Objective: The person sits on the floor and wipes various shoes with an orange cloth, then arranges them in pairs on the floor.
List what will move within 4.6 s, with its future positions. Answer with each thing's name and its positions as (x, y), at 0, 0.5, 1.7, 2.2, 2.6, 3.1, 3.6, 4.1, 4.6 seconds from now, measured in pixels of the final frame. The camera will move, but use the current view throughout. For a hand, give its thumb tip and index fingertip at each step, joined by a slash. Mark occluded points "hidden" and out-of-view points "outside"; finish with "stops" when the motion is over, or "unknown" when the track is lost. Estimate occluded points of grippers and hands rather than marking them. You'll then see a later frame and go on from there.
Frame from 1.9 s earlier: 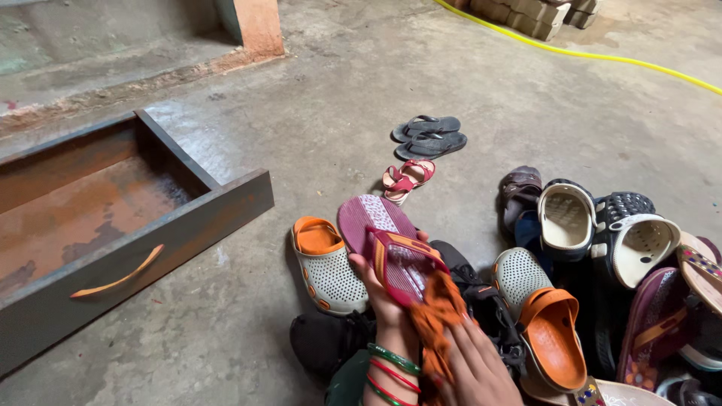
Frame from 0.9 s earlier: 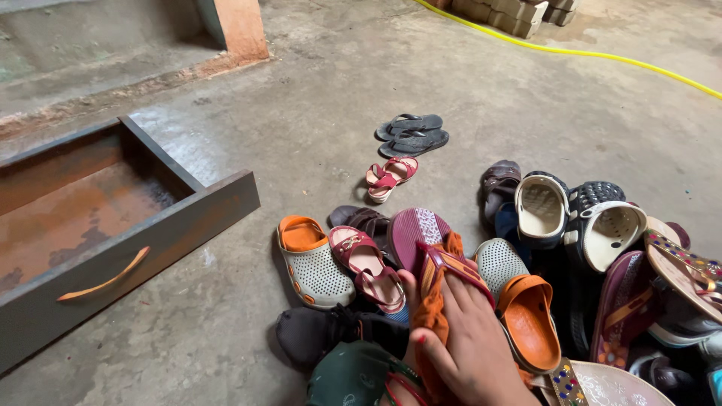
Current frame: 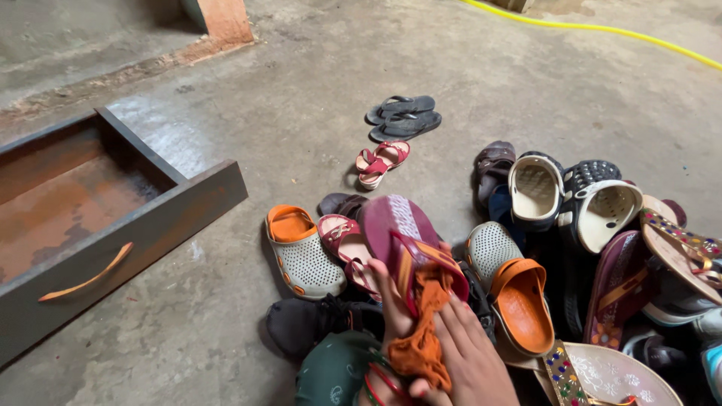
maroon flip-flop with orange flower: (415, 265) (431, 276) (410, 279) (457, 311) (480, 320) (482, 322) (488, 329) (503, 325) (502, 337)
orange cloth: (422, 333) (425, 324) (471, 361) (494, 278) (508, 226) (523, 237) (503, 258) (523, 248) (505, 262)
left hand: (370, 262)/(435, 249) (382, 275)/(459, 261) (345, 251)/(415, 226) (412, 256)/(468, 272) (441, 274)/(500, 286) (449, 283)/(497, 276) (461, 288)/(515, 288) (482, 293)/(525, 295) (469, 290)/(520, 290)
right hand: (416, 378)/(439, 312) (420, 360)/(433, 300) (483, 367)/(483, 346) (505, 302)/(500, 283) (517, 245)/(518, 231) (526, 258)/(528, 227) (517, 277)/(515, 260) (536, 264)/(541, 245) (513, 283)/(507, 260)

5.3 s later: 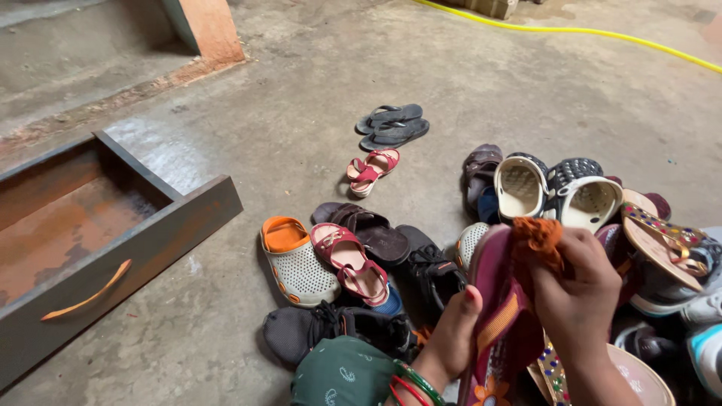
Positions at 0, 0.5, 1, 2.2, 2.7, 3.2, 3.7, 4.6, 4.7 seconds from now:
maroon flip-flop with orange flower: (499, 321) (496, 327) (490, 327) (471, 313) (449, 295) (442, 281) (424, 254) (423, 272) (432, 290)
orange cloth: (537, 244) (522, 250) (491, 253) (508, 258) (504, 314) (450, 284) (449, 307) (431, 318) (451, 290)
left hand: (467, 285)/(519, 293) (467, 291)/(516, 297) (464, 290)/(510, 296) (425, 271)/(479, 266) (397, 265)/(449, 253) (399, 263)/(463, 262) (401, 255)/(462, 262) (392, 252)/(434, 244) (396, 260)/(443, 248)
right hand: (528, 254)/(534, 234) (517, 271)/(522, 253) (505, 261)/(510, 249) (506, 271)/(511, 253) (495, 323)/(512, 294) (422, 354)/(450, 294) (455, 320)/(449, 297) (437, 327)/(437, 312) (452, 296)/(455, 281)

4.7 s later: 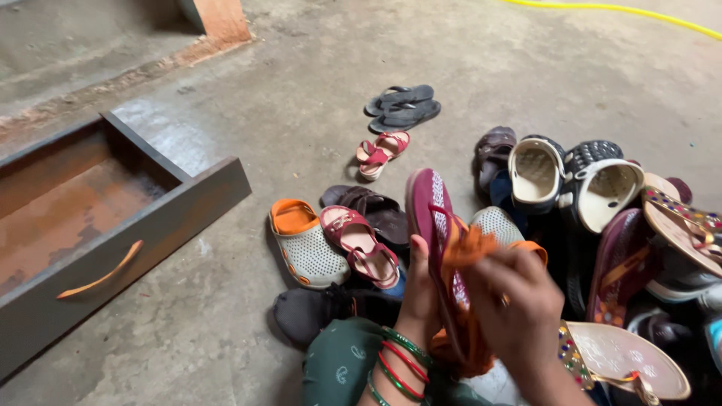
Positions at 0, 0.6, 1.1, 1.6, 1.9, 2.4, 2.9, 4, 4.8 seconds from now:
maroon flip-flop with orange flower: (447, 271) (449, 270) (468, 283) (463, 286) (437, 258) (446, 207) (453, 188) (464, 178) (464, 178)
orange cloth: (468, 271) (473, 253) (506, 245) (481, 224) (485, 314) (468, 297) (464, 269) (446, 269) (446, 280)
red strapped sandal with metal ornament: (382, 153) (382, 153) (382, 153) (382, 153) (382, 153) (382, 153) (382, 153) (384, 146) (423, 226)
left hand: (410, 240)/(458, 230) (405, 233)/(470, 227) (433, 238)/(500, 244) (436, 240)/(490, 239) (389, 218)/(444, 209) (386, 196)/(397, 195) (407, 198)/(417, 198) (387, 197)/(393, 189) (451, 195)/(439, 214)
right hand: (469, 276)/(473, 262) (481, 269)/(478, 244) (518, 230)/(513, 207) (484, 220)/(479, 206) (476, 257)/(475, 241) (466, 201)/(472, 209) (456, 185)/(460, 190) (369, 178)/(374, 157) (468, 204)/(464, 192)

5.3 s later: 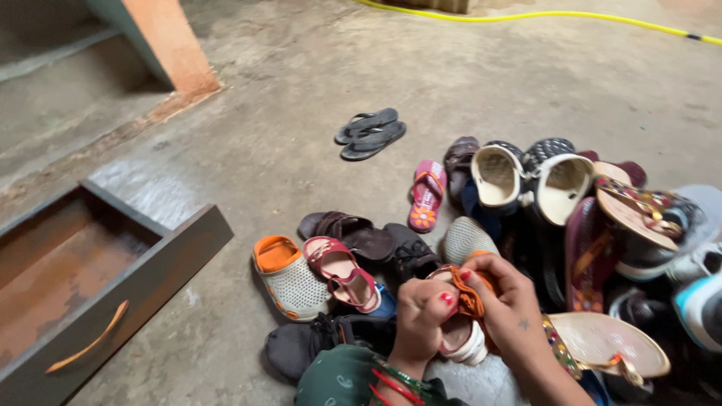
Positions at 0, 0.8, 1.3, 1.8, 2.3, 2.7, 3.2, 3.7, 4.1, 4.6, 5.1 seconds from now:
orange cloth: (472, 293) (532, 328) (551, 371) (517, 381) (556, 325) (518, 357) (486, 363) (486, 363) (514, 357) (507, 359) (508, 373)
red strapped sandal with metal ornament: (457, 316) (461, 351) (469, 355) (522, 301) (508, 282) (453, 245) (469, 266) (478, 272) (426, 262) (435, 268) (444, 269)
left hand: (447, 297)/(436, 318) (428, 320)/(446, 323) (487, 342)/(444, 338) (501, 314)/(511, 320) (478, 301)/(520, 289) (399, 284)/(445, 237) (548, 341)/(530, 327) (441, 264)/(453, 252) (431, 262)/(404, 243) (431, 274)/(438, 258) (421, 271)/(460, 270)
right hand: (465, 277)/(463, 276) (487, 328)/(478, 316) (496, 341)/(486, 333) (513, 334)/(512, 316) (521, 295)/(521, 275) (488, 333)/(494, 307) (494, 332)/(491, 306) (514, 304)/(496, 290) (547, 298)/(546, 296) (484, 310)/(494, 286) (492, 319)/(486, 299)

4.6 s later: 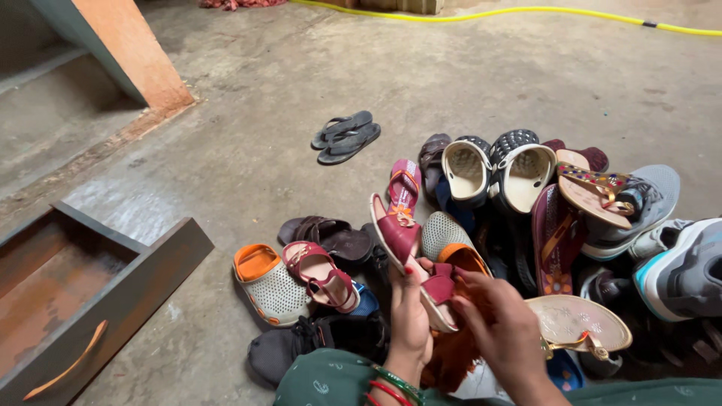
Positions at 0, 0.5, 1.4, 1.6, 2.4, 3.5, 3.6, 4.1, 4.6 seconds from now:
orange cloth: (460, 344) (458, 356) (433, 255) (427, 282) (469, 253) (462, 257) (481, 285) (490, 286) (470, 226)
red strapped sandal with metal ornament: (414, 262) (422, 263) (442, 268) (445, 263) (460, 277) (456, 282) (456, 277) (446, 275) (475, 290)
left hand: (409, 268)/(416, 252) (399, 265)/(437, 262) (424, 269)/(424, 235) (427, 272)/(433, 237) (429, 280)/(450, 254) (419, 272)/(438, 254) (414, 269)/(435, 254) (409, 271)/(438, 262) (438, 277)/(462, 260)
right hand: (462, 300)/(470, 276) (468, 309)/(461, 289) (454, 268)/(446, 240) (443, 286)/(430, 268) (471, 274)/(453, 244) (487, 279)/(471, 251) (495, 285)/(487, 264) (503, 262)/(500, 241) (504, 204)/(498, 187)

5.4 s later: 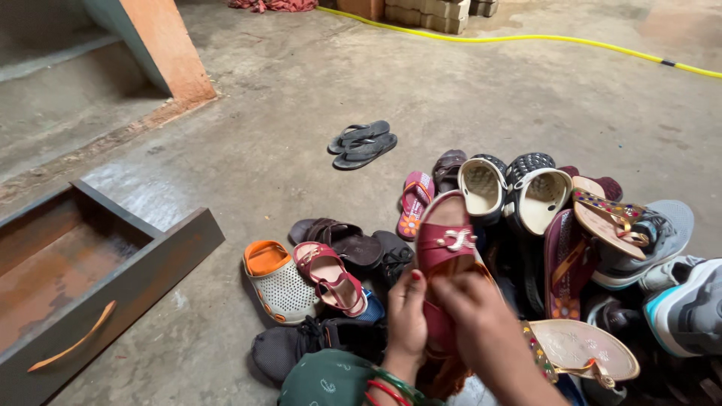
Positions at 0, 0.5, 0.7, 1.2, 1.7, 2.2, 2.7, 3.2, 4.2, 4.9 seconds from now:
orange cloth: (453, 367) (457, 378) (467, 288) (443, 348) (432, 360) (430, 338) (422, 290) (416, 284) (434, 334) (385, 272)
red strapped sandal with metal ornament: (444, 268) (444, 277) (444, 271) (396, 254) (371, 254) (397, 259) (382, 204) (373, 209) stops
left hand: (418, 273)/(437, 271) (416, 281)/(434, 280) (411, 266)/(427, 270) (369, 266)/(385, 247) (346, 266)/(358, 249) (367, 258)/(383, 248) (372, 245)/(378, 237) (395, 252)/(391, 234) (400, 283)/(409, 273) (373, 235)/(363, 200)
right hand: (454, 310)/(440, 288) (449, 310)/(430, 286) (483, 296)/(470, 275) (453, 325)/(449, 306) (433, 328)/(441, 298) (419, 262)/(421, 251) (387, 198)/(386, 187) (397, 198)/(396, 183) (457, 364)/(453, 320) (393, 241)/(391, 211)

